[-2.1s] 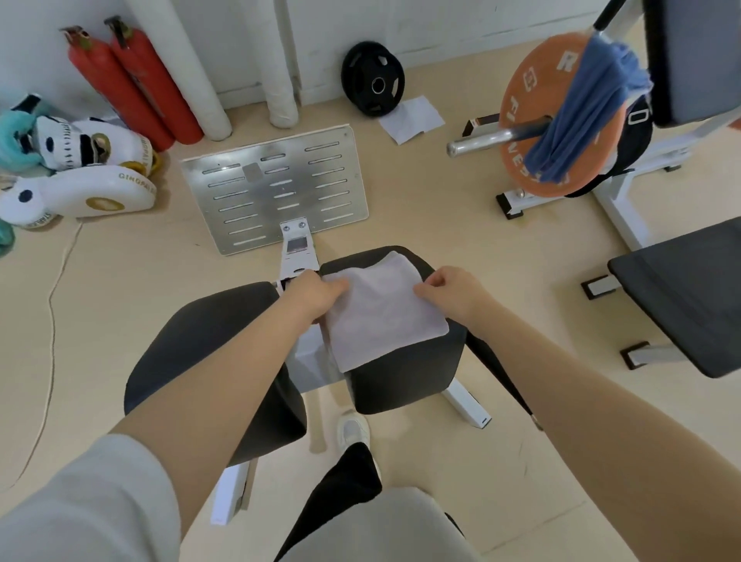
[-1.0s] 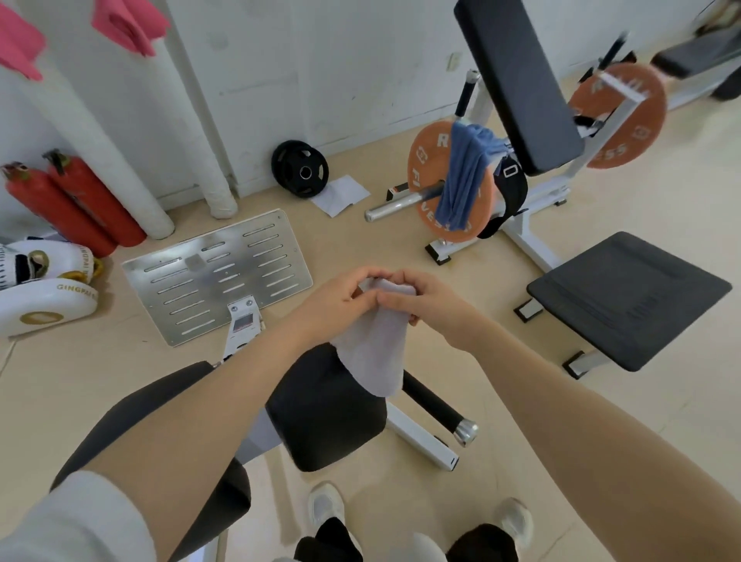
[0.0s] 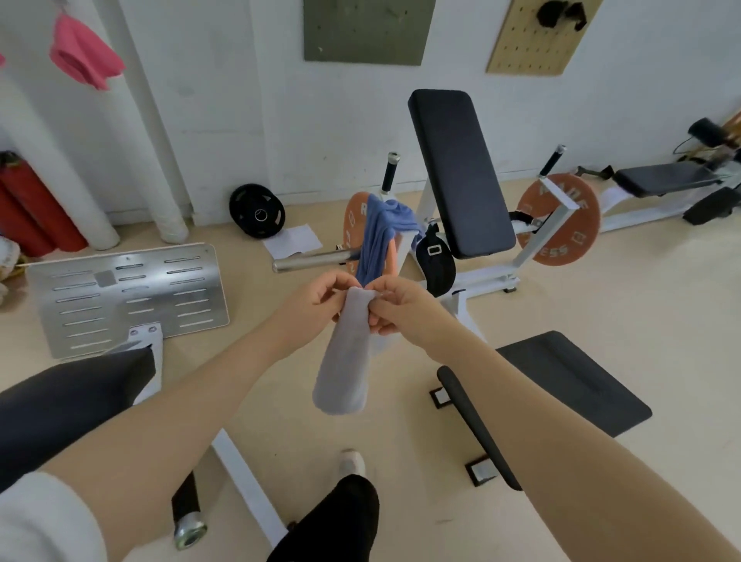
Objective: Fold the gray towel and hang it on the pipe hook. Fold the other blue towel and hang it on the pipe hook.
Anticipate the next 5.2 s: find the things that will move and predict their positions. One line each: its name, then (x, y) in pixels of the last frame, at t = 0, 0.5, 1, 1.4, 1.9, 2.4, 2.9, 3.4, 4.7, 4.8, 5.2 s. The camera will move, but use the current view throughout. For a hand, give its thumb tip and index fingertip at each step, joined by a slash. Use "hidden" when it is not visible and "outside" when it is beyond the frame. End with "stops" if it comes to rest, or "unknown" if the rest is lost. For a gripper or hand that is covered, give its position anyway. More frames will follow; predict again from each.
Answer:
gray towel: (345, 352) (281, 174) (194, 46) outside outside outside outside outside hidden hidden hidden
left hand: (349, 289)/(364, 290) (265, 132)/(275, 125) (157, 7)/outside outside outside outside outside outside (262, 118)/(268, 119) (280, 131)/(287, 134) (317, 165)/(322, 168)
right hand: (369, 302)/(359, 300) (285, 133)/(276, 132) outside outside outside outside outside outside (299, 120)/(298, 124) (322, 131)/(322, 135) (363, 192)/(364, 190)

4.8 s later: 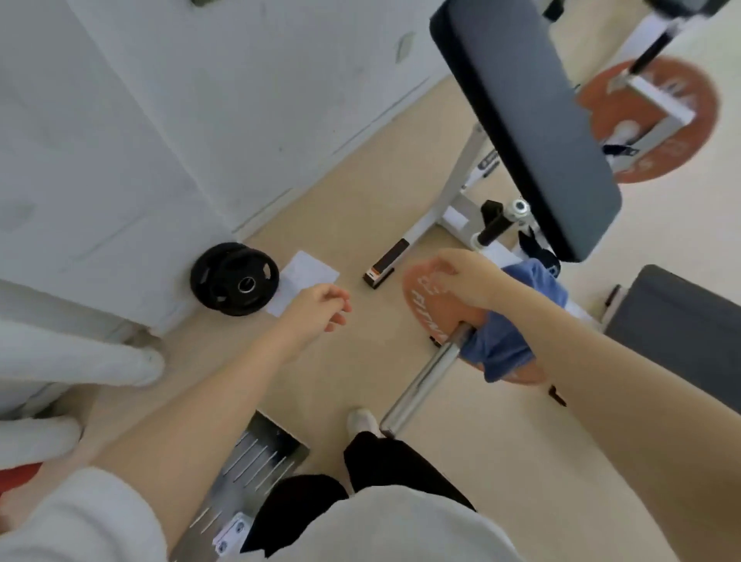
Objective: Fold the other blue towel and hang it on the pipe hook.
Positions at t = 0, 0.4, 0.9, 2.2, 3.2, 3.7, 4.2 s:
blue towel: (516, 319) (516, 319) (520, 304) (685, 397) (672, 180) (664, 187) (632, 119)
left hand: (338, 302)/(351, 299) (429, 322)/(442, 322) (501, 302)/(514, 300) outside (699, 157)/(707, 158) (662, 145)/(682, 153) (633, 88)/(632, 98)
right hand: (434, 276)/(423, 272) (529, 333)/(534, 332) (550, 310)/(552, 310) outside (710, 119)/(724, 121) (720, 155)/(732, 159) (711, 67)/(692, 84)

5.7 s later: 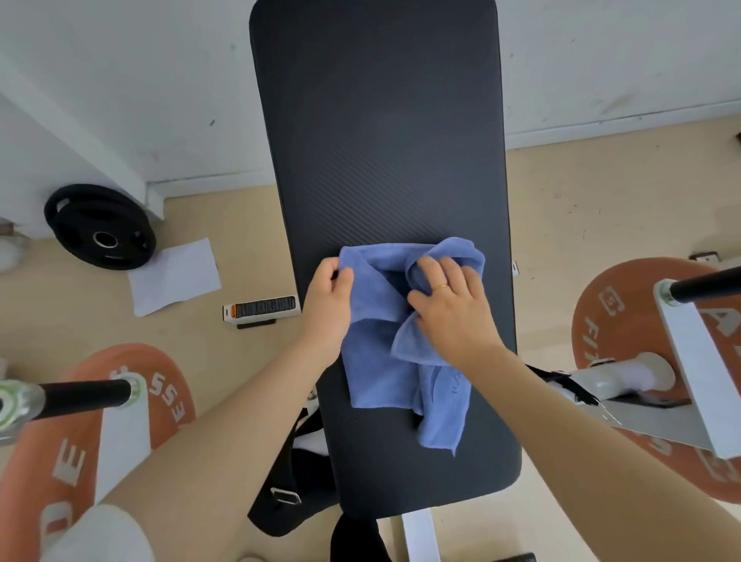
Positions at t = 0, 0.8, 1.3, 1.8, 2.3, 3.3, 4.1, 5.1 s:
blue towel: (405, 336) (403, 359) (351, 416) (240, 538) outside (411, 319) (434, 282) (377, 289)
left hand: (347, 265)/(355, 268) (355, 326)/(375, 305) (294, 351)/(294, 326) (158, 405)/(184, 421) (51, 478)/(61, 506) (297, 235)/(312, 226) (427, 243)/(425, 198) (324, 205)/(322, 214)
right hand: (428, 311)/(425, 310) (354, 308)/(384, 330) (437, 485)/(448, 443) outside outside (545, 221)/(535, 210) (542, 184)/(534, 195) (412, 264)/(395, 255)

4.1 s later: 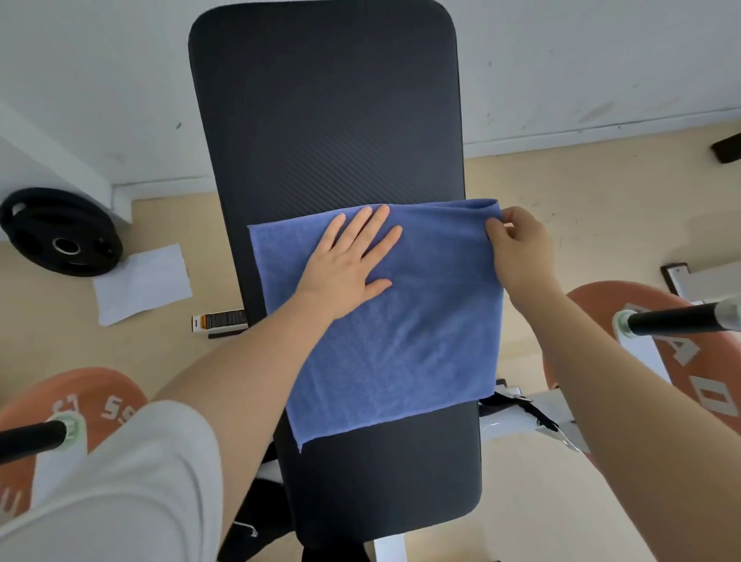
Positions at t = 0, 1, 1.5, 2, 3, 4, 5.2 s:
blue towel: (388, 319) (326, 327) (318, 319) (324, 325) (323, 338) (332, 236) (360, 333)
left hand: (383, 277)/(381, 229) (271, 240)/(270, 248) (260, 219)/(251, 237) (310, 349)/(293, 345) (291, 328)/(278, 331) (272, 102)/(290, 112) (338, 284)/(327, 262)
right hand: (496, 223)/(487, 234) (363, 303)/(347, 292) (357, 223)/(351, 204) (362, 230)/(375, 196) (352, 286)/(362, 283) (401, 159)/(389, 144) (410, 314)/(413, 317)

